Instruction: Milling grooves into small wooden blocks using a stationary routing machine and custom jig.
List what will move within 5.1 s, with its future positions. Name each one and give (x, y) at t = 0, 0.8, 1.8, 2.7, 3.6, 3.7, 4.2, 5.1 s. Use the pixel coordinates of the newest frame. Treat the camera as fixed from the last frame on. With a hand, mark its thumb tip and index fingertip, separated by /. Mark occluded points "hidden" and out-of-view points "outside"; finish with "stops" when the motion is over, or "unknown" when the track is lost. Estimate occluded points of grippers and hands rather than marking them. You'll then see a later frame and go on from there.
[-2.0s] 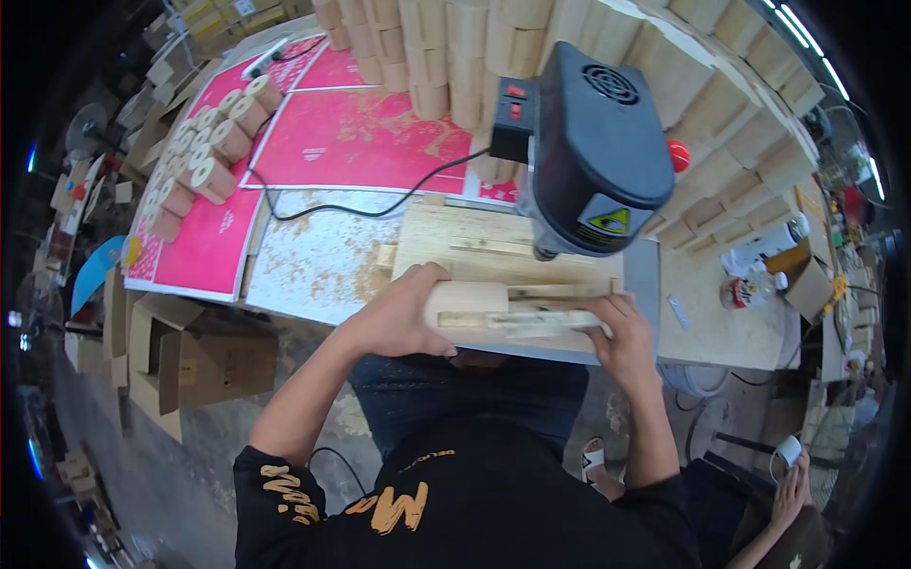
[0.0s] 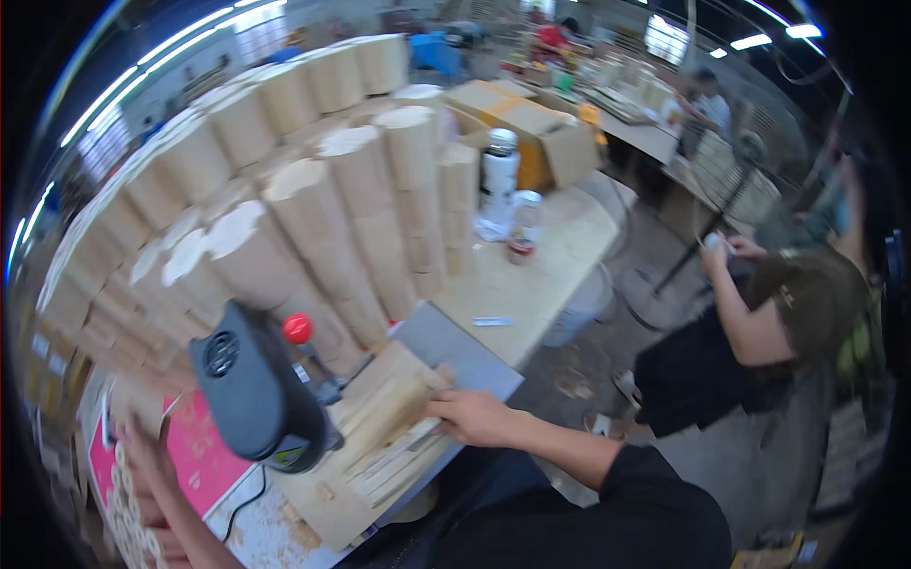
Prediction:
wooden jig with guide rail: (399, 455) (404, 432) (397, 407) (390, 419) (404, 398) (406, 399) (402, 429) (399, 419)
feed lever with red knob: (298, 329) (298, 329) (298, 329) (390, 427) (311, 342) (308, 318) (317, 303) (317, 303)
rounded wooden block: (138, 403) (341, 489) (357, 441) (362, 441) (371, 427) (377, 432) (300, 509) (376, 453)
left hand: (142, 399)/(139, 389) (361, 512)/(339, 482) (390, 453)/(313, 455) (387, 454)/(314, 457) (382, 443)/(323, 415) (389, 455)/(345, 425) (324, 536)/(281, 507) (394, 475)/(334, 455)
right hand: (444, 427)/(432, 409) (437, 406)/(422, 393) (412, 399)/(406, 373) (406, 421)/(397, 418) (332, 344)/(322, 324) (320, 298)/(306, 289) (443, 402)/(432, 386) (425, 402)/(408, 381)

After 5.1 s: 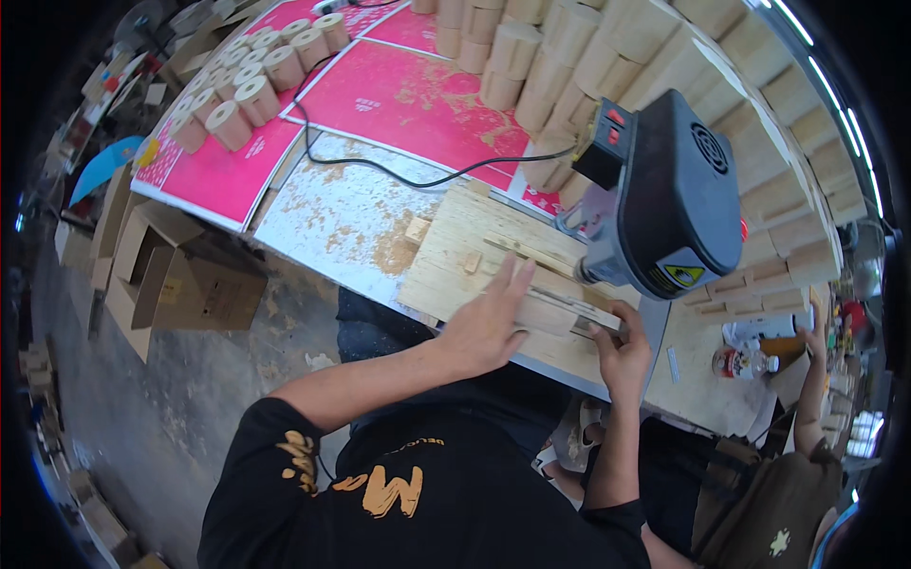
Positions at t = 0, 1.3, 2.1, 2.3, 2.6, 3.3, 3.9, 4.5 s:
wooden jig with guide rail: (567, 309) (574, 303) (597, 310) (586, 312) (561, 332) (561, 308) (580, 303) (571, 301)
feed lever with red knob: (742, 229) (665, 350) (736, 241) (739, 232) (739, 232) (739, 232) (739, 232) (735, 246)
rounded wooden block: (538, 303) (544, 281) (565, 289) (546, 304) (441, 279) (502, 278) (551, 286) (541, 280)
left hand: (513, 328)/(519, 260) (527, 310)/(503, 234) (545, 311)/(543, 235) (518, 334)/(521, 268) (403, 302)/(425, 249) (455, 290)/(482, 257) (539, 315)/(524, 236) (522, 308)/(508, 232)
right hand: (596, 330)/(611, 305) (656, 334)/(654, 317) (726, 242)/(706, 219) (678, 261)/(677, 235) (610, 357)/(617, 340) (600, 331)/(609, 315) (603, 318)/(619, 292) (754, 245)/(714, 239)

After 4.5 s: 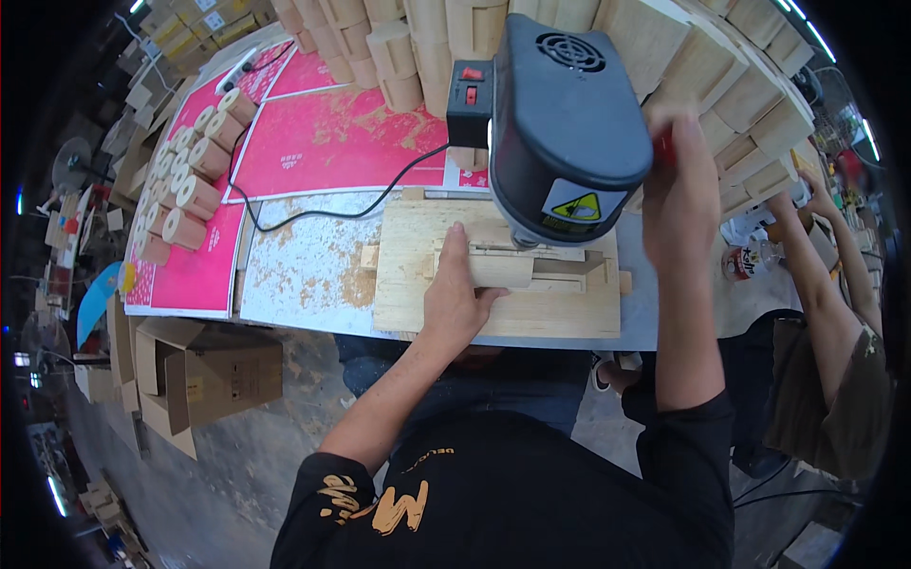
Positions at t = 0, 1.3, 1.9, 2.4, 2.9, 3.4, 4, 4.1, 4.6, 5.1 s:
wooden jig with guide rail: (544, 266) (570, 263) (541, 302) (552, 297) (537, 309) (539, 308) (566, 341) (559, 336) (552, 296) (542, 300)
feed lever with red knob: (663, 147) (667, 149) (667, 129) stops
rounded wooden block: (497, 260) (520, 258) (210, 258) (188, 251) (184, 223) stops
rounded wooden block: hidden hidden hidden hidden hidden hidden outside outside (326, 230) (452, 297)
left hand: (500, 290)/(453, 225) (516, 292)/(476, 210) (252, 278)/(230, 246) (205, 247)/(177, 247) (268, 131)/(234, 120) (452, 1)/outside outside outside (304, 244)/(304, 213) (420, 317)/(428, 261)
right hand: (695, 135)/(649, 148) (663, 179)/(645, 140) (606, 303)/(605, 282) (613, 301)/(613, 276) (604, 314)/(608, 288) (558, 336)/(561, 309) (597, 367)/(606, 346) (604, 361)/(612, 338) (615, 314)/(622, 296) (600, 305)/(606, 285)

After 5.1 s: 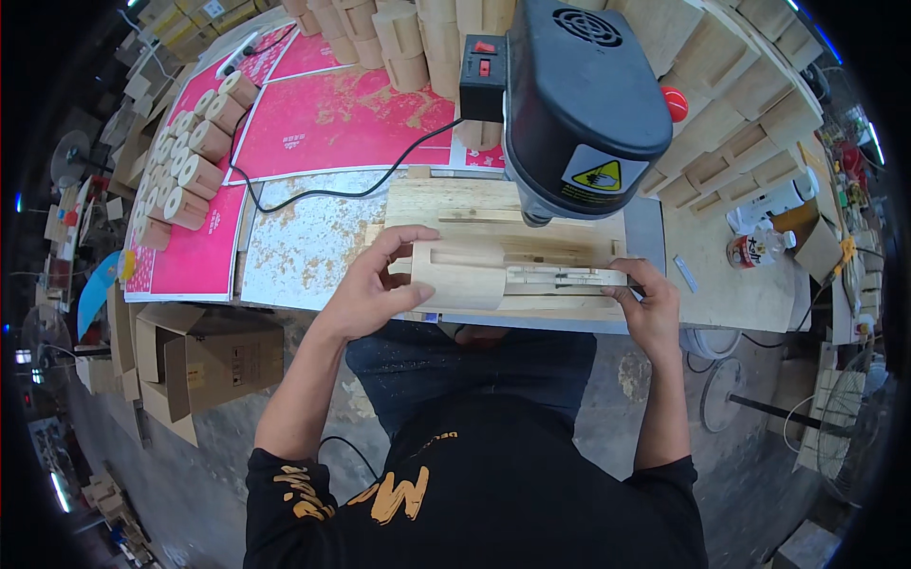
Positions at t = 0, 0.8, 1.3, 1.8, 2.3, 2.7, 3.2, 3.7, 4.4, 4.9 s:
wooden jig with guide rail: (548, 280) (551, 277) (553, 264) (578, 261) (561, 245) (553, 246) (555, 250) (582, 250) (572, 245) (531, 279)
feed lever with red knob: (673, 105) (673, 105) (673, 105) (673, 105) (673, 105) (673, 105) (618, 264) (678, 156) (660, 100) (670, 104)
rounded wooden block: (458, 275) (479, 272) (482, 259) (539, 259) (513, 236) (508, 240) (510, 241) (537, 242) (524, 248) (403, 272)
left hand: (426, 295)/(434, 239) (458, 290)/(452, 234) (458, 269)/(458, 227) (540, 291)/(489, 226) (517, 272)/(464, 208) (511, 271)/(455, 207) (510, 270)/(456, 206) (537, 273)/(488, 209) (515, 283)/(494, 217) (391, 309)/(383, 249)
right hand: (607, 286)/(614, 266) (609, 285)/(613, 263) (604, 281)/(611, 260) (609, 274)/(614, 252) (586, 258)/(587, 227) (664, 165)/(658, 135) (593, 267)/(591, 262) (694, 149)/(655, 149) (673, 117)/(642, 106) (597, 281)/(598, 260)

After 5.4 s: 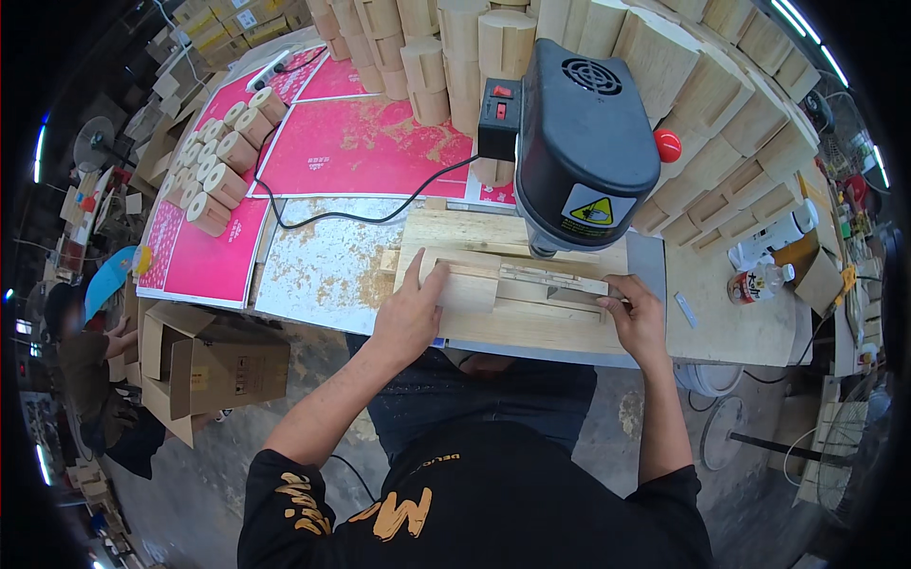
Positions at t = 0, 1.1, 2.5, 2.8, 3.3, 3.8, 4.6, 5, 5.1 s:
wooden jig with guide rail: (544, 290) (559, 279) (579, 281) (551, 302) (542, 309) (551, 297) (573, 272) (576, 274) (561, 273)
feed lever with red knob: (666, 145) (666, 145) (658, 251) (673, 147) (673, 147) (673, 147) (673, 147) (666, 277) (615, 300)
rounded wooden block: (461, 282) (514, 268) (534, 274) (508, 309) (450, 305) (471, 290) (517, 274) (522, 275) (509, 267)
left hand: (430, 311)/(440, 264) (509, 299)/(465, 234) (531, 294)/(502, 220) (492, 346)/(482, 290) (412, 326)/(420, 280) (445, 321)/(453, 277) (512, 297)/(477, 234) (518, 297)/(479, 235) (507, 296)/(464, 234)
right hand: (602, 299)/(605, 279) (674, 181)/(651, 166) (638, 239)/(628, 220) (595, 289)/(594, 265) (597, 313)/(598, 292) (603, 302)/(605, 280) (639, 255)/(643, 229) (669, 263)/(662, 250) (612, 295)/(608, 286)

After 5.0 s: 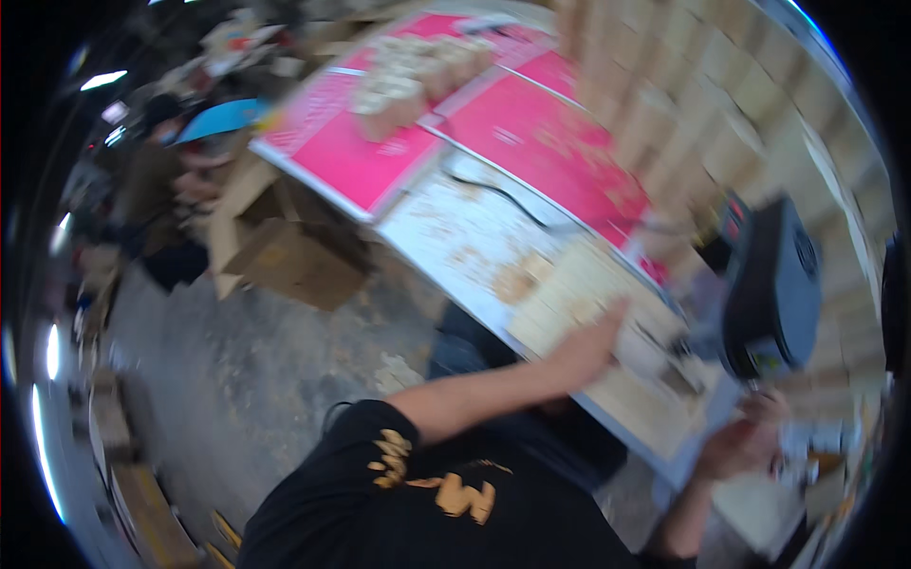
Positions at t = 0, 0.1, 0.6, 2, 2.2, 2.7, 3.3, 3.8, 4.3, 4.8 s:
wooden jig with guide rail: (673, 373) (663, 365) (677, 386) (631, 382) (633, 381) (631, 385) (622, 389) (632, 389) (637, 393) (652, 374)
feed lever with red knob: (754, 424) (709, 419) (817, 326) stops
rounded wooden block: (639, 350) (635, 337) (658, 361) (517, 274) (458, 211) (374, 138) stops
rounded wooden block: (651, 115) (651, 115) (651, 115) (651, 115) (651, 115) (651, 115) (629, 108) (571, 348) (586, 348) (631, 352)
left hand: (617, 363)/(619, 292) (609, 357)/(609, 284) (624, 372)/(631, 302) (470, 282)/(499, 267) (440, 230)/(443, 190) (456, 133)/(432, 101) (635, 136)/(618, 101) (577, 337)/(585, 321) (600, 339)/(608, 331) (629, 372)/(624, 295)
right hand: (751, 411)/(751, 397) (696, 410)/(696, 400) (817, 326)/(797, 308) (675, 422)/(688, 404) (677, 420)/(692, 402) (673, 424)/(689, 408) (660, 434)/(674, 421) (669, 418)/(681, 403) (671, 422)/(684, 407) (677, 401)/(691, 386)

